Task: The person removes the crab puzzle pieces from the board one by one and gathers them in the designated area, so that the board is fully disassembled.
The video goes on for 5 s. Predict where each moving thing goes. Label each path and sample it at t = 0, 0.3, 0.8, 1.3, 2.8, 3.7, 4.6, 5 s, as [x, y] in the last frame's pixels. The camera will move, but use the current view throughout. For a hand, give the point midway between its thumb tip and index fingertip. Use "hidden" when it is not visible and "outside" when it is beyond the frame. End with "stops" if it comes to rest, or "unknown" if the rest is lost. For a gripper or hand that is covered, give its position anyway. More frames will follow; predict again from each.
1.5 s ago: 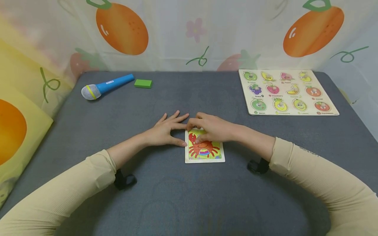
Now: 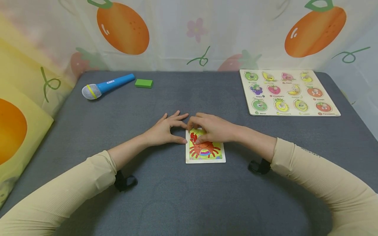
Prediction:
left crab claw puzzle piece: [194, 136] [194, 136] [194, 136] [194, 134] [209, 124] [234, 124] stops
right hand: [188, 137] [188, 137] [189, 137] [190, 131] [205, 120] [228, 119] stops

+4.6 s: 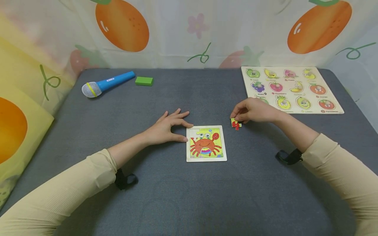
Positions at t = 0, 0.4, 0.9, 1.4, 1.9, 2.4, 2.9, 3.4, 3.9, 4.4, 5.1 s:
right hand: [229, 119] [229, 119] [227, 117] [214, 121] [202, 129] [196, 136] [196, 137] [196, 137] [196, 137] [196, 137] [198, 135]

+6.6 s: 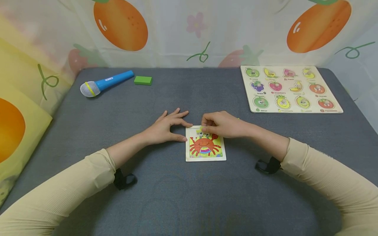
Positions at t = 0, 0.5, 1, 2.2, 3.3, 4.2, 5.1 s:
crab eyes puzzle piece: [206, 132] [209, 129] [226, 120] [250, 120] stops
right hand: [200, 130] [205, 127] [221, 119] [246, 118] [245, 120] [245, 120] [214, 130]

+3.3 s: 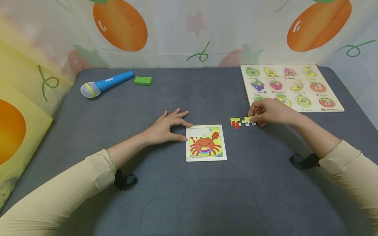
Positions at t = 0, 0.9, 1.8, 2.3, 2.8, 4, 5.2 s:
right hand: [246, 119] [246, 119] [214, 130] [208, 136] [208, 136] [208, 136] [208, 129]

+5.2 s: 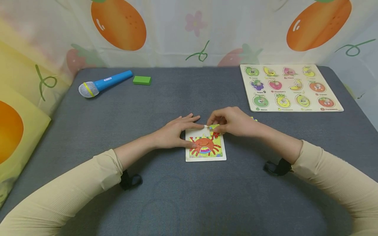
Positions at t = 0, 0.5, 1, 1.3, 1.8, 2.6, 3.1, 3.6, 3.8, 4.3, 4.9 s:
right crab claw puzzle piece: [215, 130] [220, 127] [235, 121] [246, 116] [259, 117] [263, 120] [263, 120] [263, 120] [263, 119] [263, 120] hidden
right hand: [207, 129] [214, 125] [229, 118] [240, 113] [254, 112] [258, 116] [257, 117] [257, 116] [258, 117] [256, 116] [226, 120]

